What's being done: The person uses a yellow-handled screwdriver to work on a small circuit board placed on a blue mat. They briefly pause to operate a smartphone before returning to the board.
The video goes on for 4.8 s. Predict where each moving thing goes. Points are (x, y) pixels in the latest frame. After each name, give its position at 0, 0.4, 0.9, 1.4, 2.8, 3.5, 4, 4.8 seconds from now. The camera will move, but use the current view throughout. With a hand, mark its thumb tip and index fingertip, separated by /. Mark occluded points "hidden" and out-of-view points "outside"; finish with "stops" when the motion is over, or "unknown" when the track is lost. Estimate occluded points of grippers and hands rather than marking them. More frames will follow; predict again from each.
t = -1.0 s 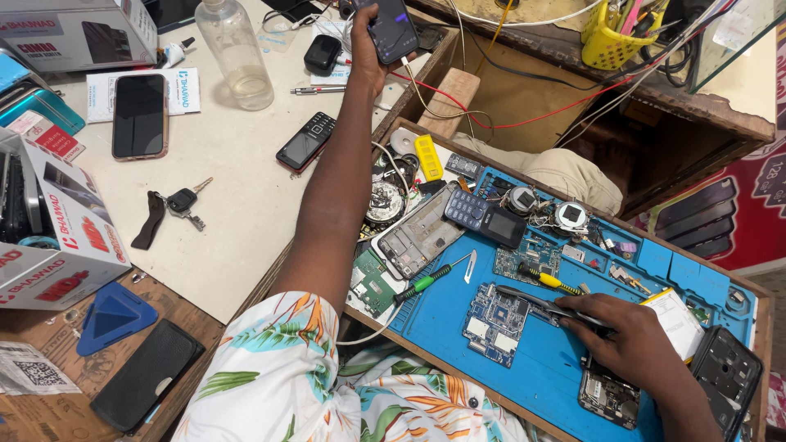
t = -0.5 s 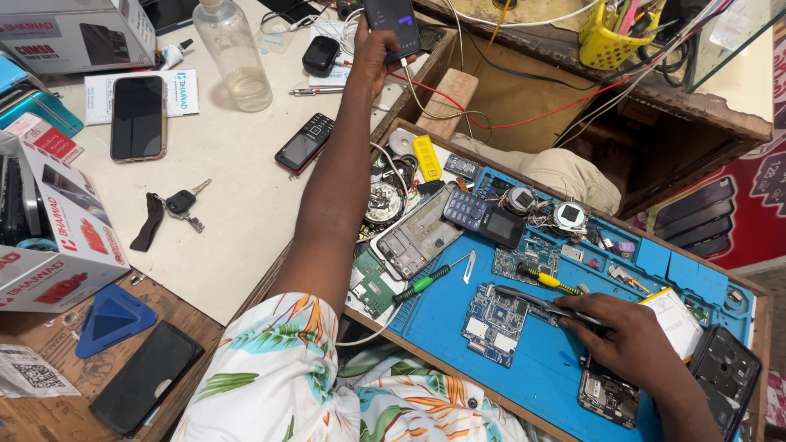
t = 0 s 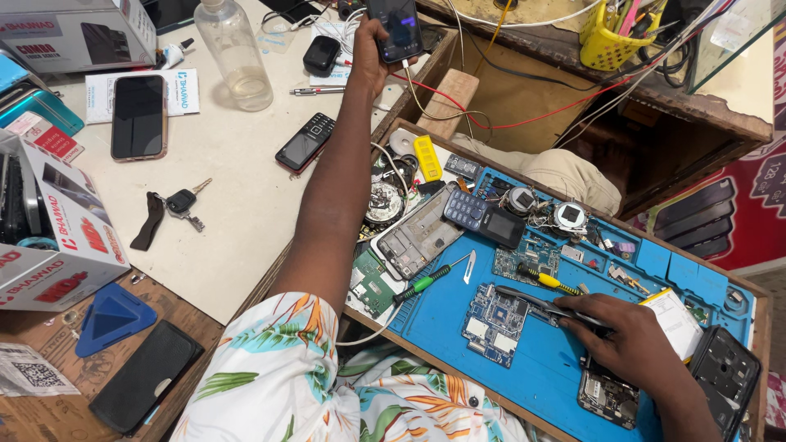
left hand: (386, 32)/(392, 7) (385, 20)/(395, 13) (398, 17)/(386, 9) (397, 36)/(391, 12) (387, 36)/(390, 6) (402, 34)/(393, 7) (409, 40)/(386, 5) (410, 44)/(387, 4)

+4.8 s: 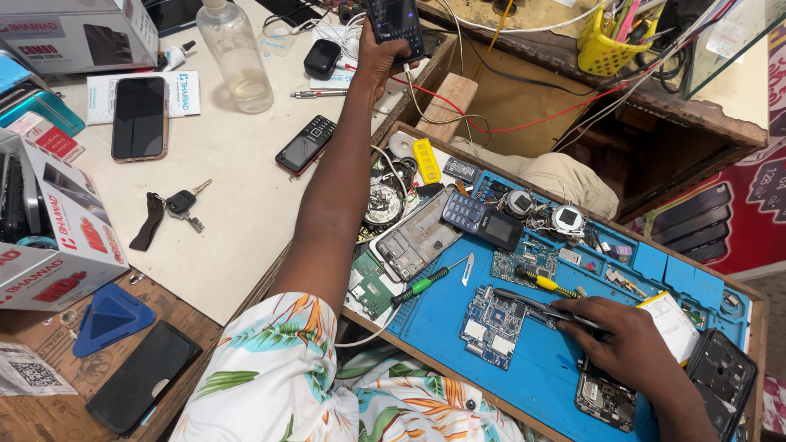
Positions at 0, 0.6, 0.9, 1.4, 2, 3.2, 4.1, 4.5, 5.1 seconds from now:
dark smartphone with charging cable: (397, 28) (385, 32) (386, 32) (372, 28) (356, 9) (378, 42) stops
slim gray metal hand tool: (548, 309) (548, 308) (549, 309) (549, 310) (551, 312) (563, 328) (561, 357) (556, 333) (544, 327)
left hand: (409, 48)/(387, 9) (398, 17)/(385, 13) (384, 13)/(385, 15) (389, 14)/(380, 14) (385, 20)/(350, 27) (510, 257)/(524, 222) (468, 370)/(506, 298) stops
right hand: (558, 327)/(554, 301) (559, 325)/(556, 302) (559, 326)/(554, 300) (558, 327)/(554, 302) (561, 329)/(556, 304) (586, 349)/(566, 318) (570, 373)/(549, 348) (579, 368)/(554, 339) (571, 362)/(543, 330)

